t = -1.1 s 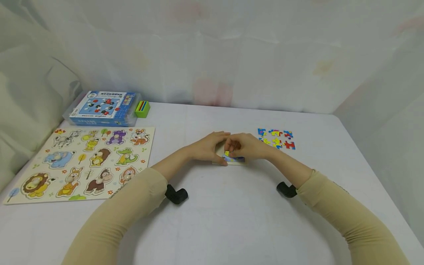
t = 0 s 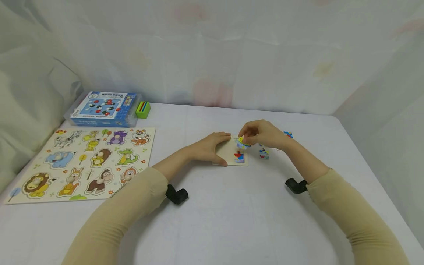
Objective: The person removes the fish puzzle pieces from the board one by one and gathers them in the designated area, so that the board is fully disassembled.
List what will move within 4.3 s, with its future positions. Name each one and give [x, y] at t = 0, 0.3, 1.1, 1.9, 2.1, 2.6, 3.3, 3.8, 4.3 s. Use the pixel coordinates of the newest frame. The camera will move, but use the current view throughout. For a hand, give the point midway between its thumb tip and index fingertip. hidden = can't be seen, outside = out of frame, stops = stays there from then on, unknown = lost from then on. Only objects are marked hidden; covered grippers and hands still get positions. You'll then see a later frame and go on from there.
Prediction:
yellow and blue puzzle piece: [242, 142] [254, 140] [275, 146] [279, 155] stops
right hand: [238, 140] [250, 137] [271, 144] [274, 152] [274, 153] [274, 152] [265, 147] [245, 151] [236, 154]

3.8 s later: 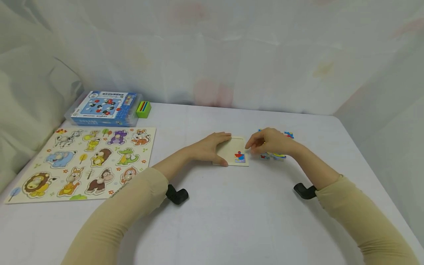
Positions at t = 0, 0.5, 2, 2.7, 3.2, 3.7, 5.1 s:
red and blue puzzle piece: [240, 157] [240, 157] [240, 157] [241, 156] [243, 153] [264, 150] [293, 154]
right hand: [246, 151] [236, 155] [234, 159] [236, 157] [239, 152] [261, 149] [289, 153]

